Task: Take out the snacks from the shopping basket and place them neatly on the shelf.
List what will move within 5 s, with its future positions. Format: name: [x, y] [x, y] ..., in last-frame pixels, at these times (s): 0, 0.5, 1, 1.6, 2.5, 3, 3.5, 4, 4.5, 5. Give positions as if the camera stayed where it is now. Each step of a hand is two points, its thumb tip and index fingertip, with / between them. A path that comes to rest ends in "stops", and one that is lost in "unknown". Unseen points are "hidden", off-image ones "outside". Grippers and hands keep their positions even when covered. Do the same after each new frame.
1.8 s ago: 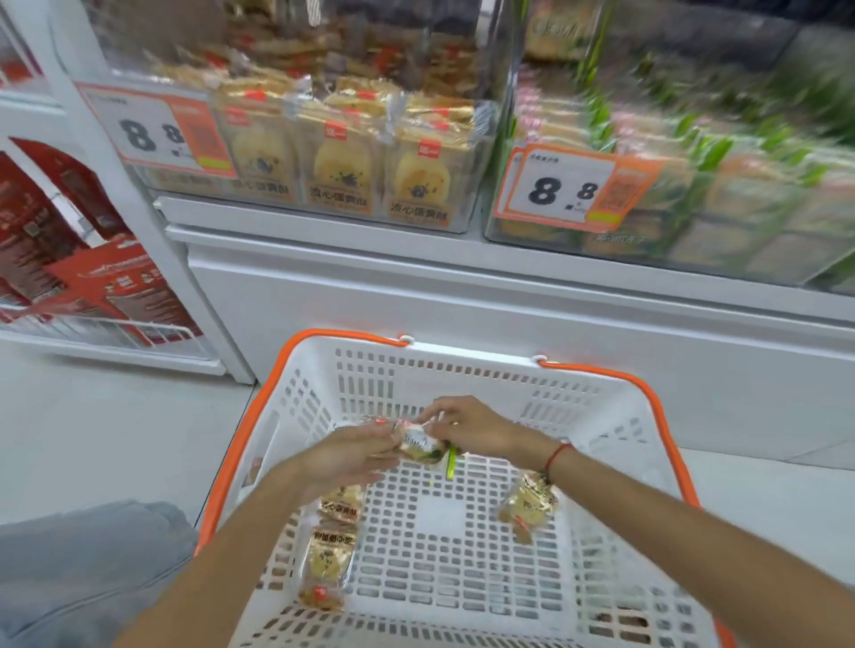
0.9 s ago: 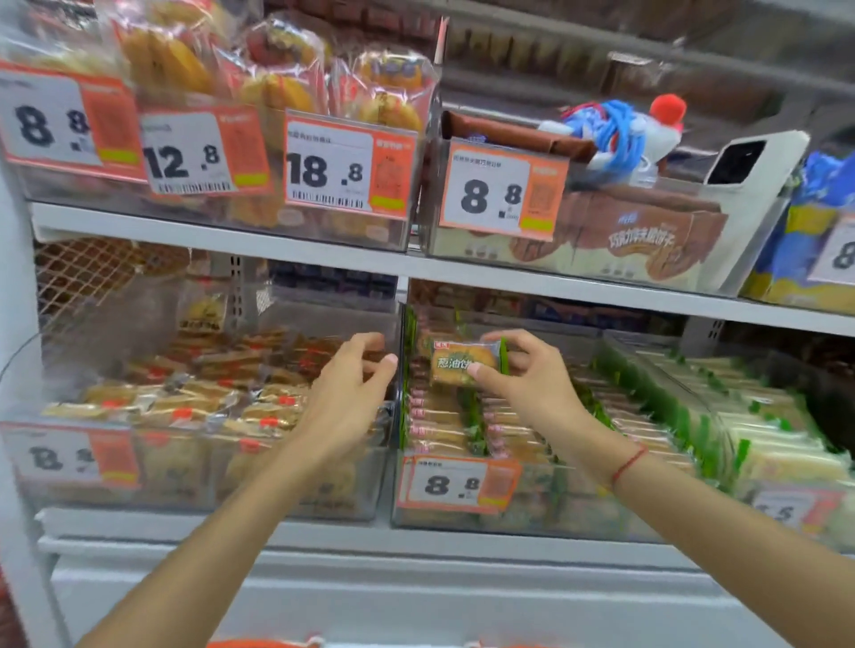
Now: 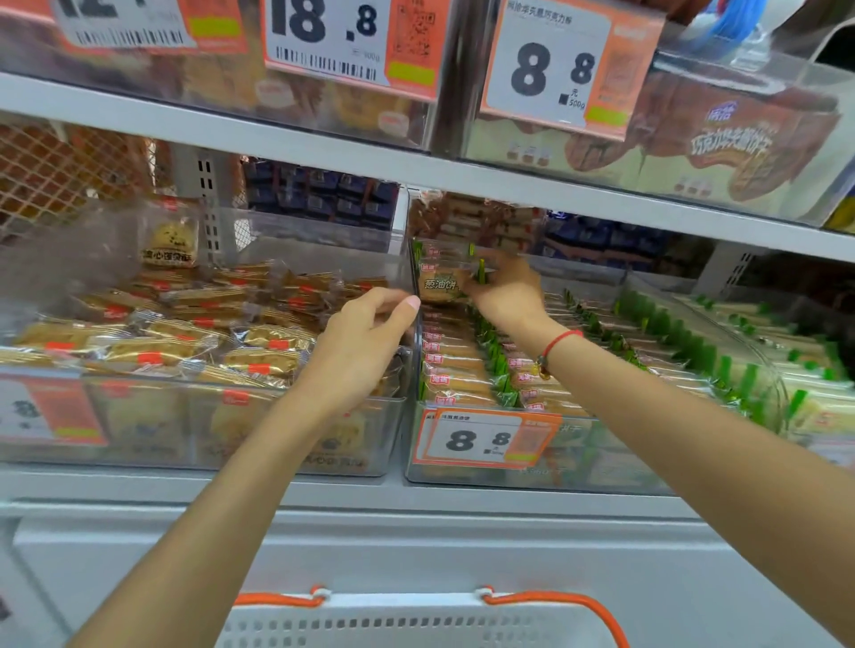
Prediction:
gold egg-yolk pastry packet: outside outside outside outside outside outside [117, 312] [147, 236] [143, 240] [152, 246]
left hand: [412, 293]/[415, 290] [411, 294]/[418, 292] [415, 294]/[404, 266] outside outside outside outside outside outside outside
right hand: [456, 269]/[468, 255] [461, 282]/[451, 260] [466, 311]/[463, 258] outside outside outside/[359, 599] [189, 335]/[186, 267] [163, 233]/[173, 201] [164, 241]/[158, 208] [172, 349]/[160, 329]

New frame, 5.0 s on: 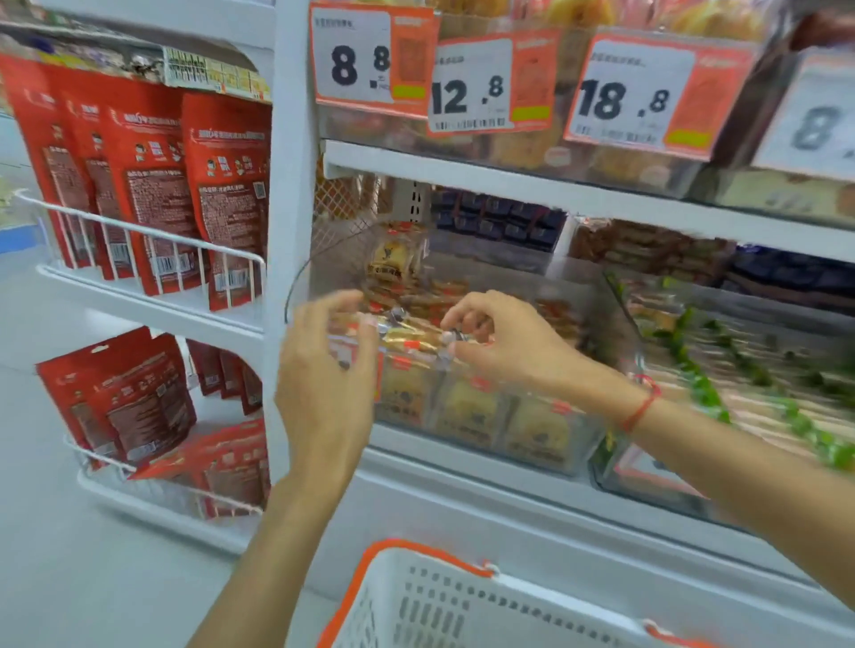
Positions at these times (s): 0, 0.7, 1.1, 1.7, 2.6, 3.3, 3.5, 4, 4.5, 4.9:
gold egg-yolk pastry packet: outside outside outside outside [418, 276] [388, 263] stops
left hand: [368, 312]/[363, 287] outside outside outside [322, 260]/[280, 208] [299, 256]/[262, 197] [299, 257]/[264, 198] [401, 311]/[412, 285] outside/[485, 647] outside
right hand: [446, 344]/[438, 328] outside outside outside/[501, 638] [420, 275]/[441, 268] [399, 268]/[399, 230] [393, 274]/[390, 240] [464, 341]/[455, 328] outside outside

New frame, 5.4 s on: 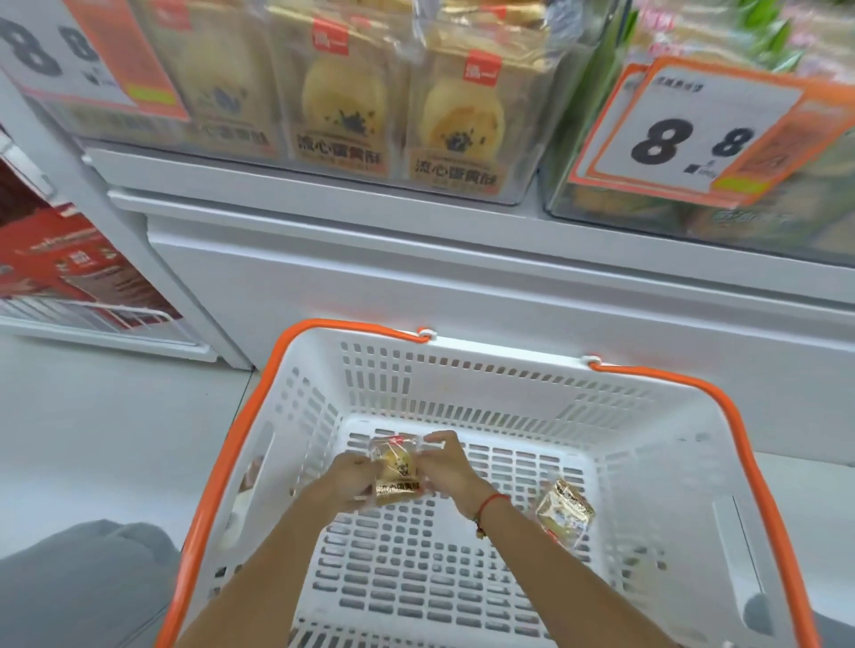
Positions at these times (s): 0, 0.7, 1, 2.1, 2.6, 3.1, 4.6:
gold egg-yolk pastry packet: [397, 469] [196, 146] outside outside outside stops
gold egg-yolk pastry packet: [562, 513] [562, 513] [562, 513] [562, 513] [562, 513] [562, 513] [317, 114]
left hand: [386, 462]/[379, 476] outside outside outside outside [471, 408]/[471, 385] [313, 127]/[307, 128]
right hand: [414, 466]/[423, 442] [244, 133]/[252, 51] outside outside outside [579, 466]/[566, 441] [360, 97]/[382, 103]

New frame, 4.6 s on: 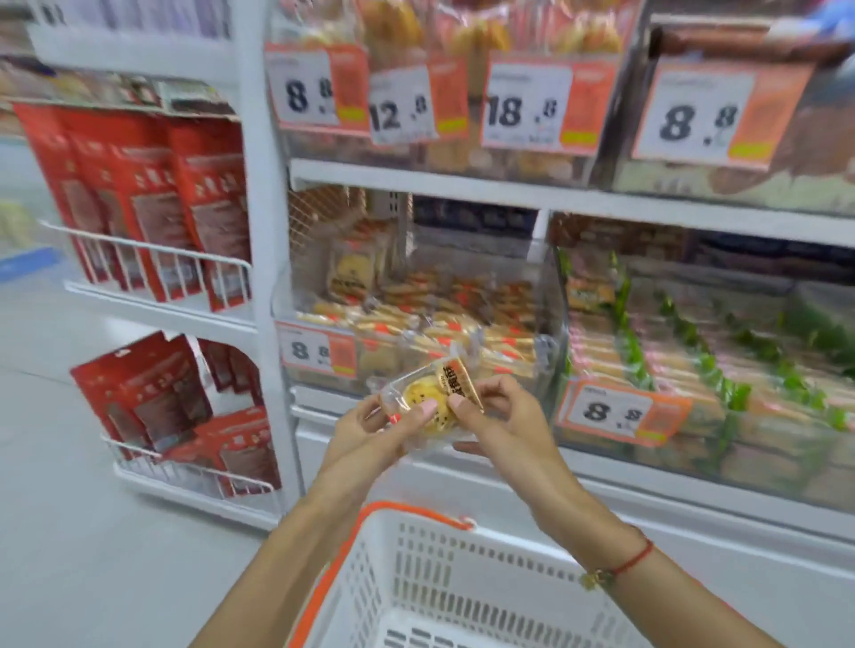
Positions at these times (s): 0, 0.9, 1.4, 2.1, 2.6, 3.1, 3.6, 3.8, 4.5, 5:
gold egg-yolk pastry packet: [432, 398] [341, 264] [343, 271] [350, 271] [355, 269] [336, 276] stops
left hand: [434, 408]/[423, 398] [327, 236]/[324, 239] [338, 264]/[337, 247] [360, 288]/[357, 233] [356, 285]/[350, 239] [421, 302]/[423, 276] [420, 305]/[421, 287] [429, 291]/[433, 273] [392, 326]/[401, 319] [603, 287]/[614, 265]
right hand: [450, 395]/[458, 397] [409, 326]/[428, 315] [410, 324]/[426, 314] [363, 224]/[361, 231] [366, 240]/[369, 238] [423, 310]/[441, 272] [425, 312]/[451, 293] [423, 293]/[438, 281] [442, 341]/[450, 314] [644, 331]/[640, 292]

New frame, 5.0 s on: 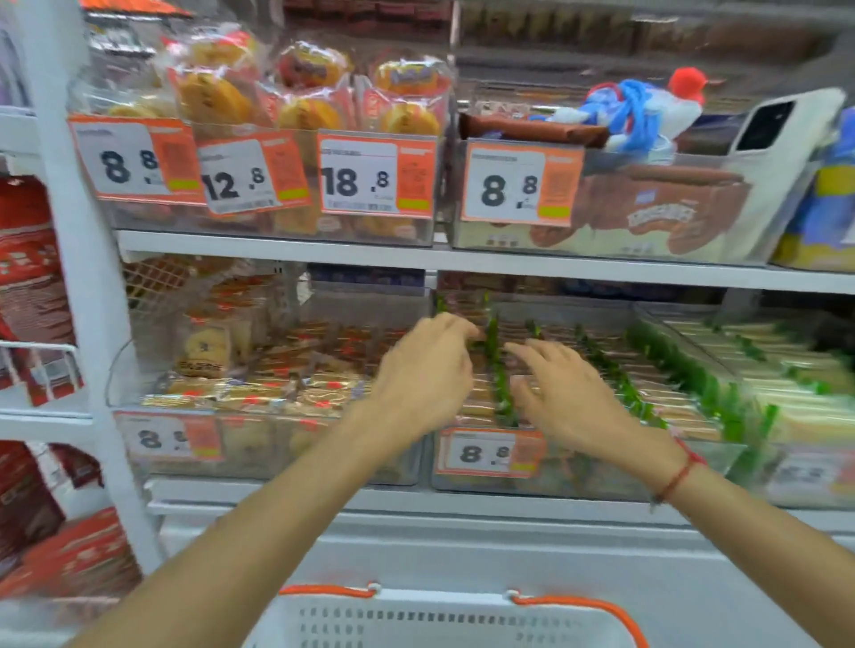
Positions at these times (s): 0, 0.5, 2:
left hand: [463, 341]/[474, 317] [514, 390]/[513, 364] [464, 339]/[468, 294]
right hand: [508, 375]/[504, 337] [531, 399]/[547, 367] [509, 337]/[523, 302]

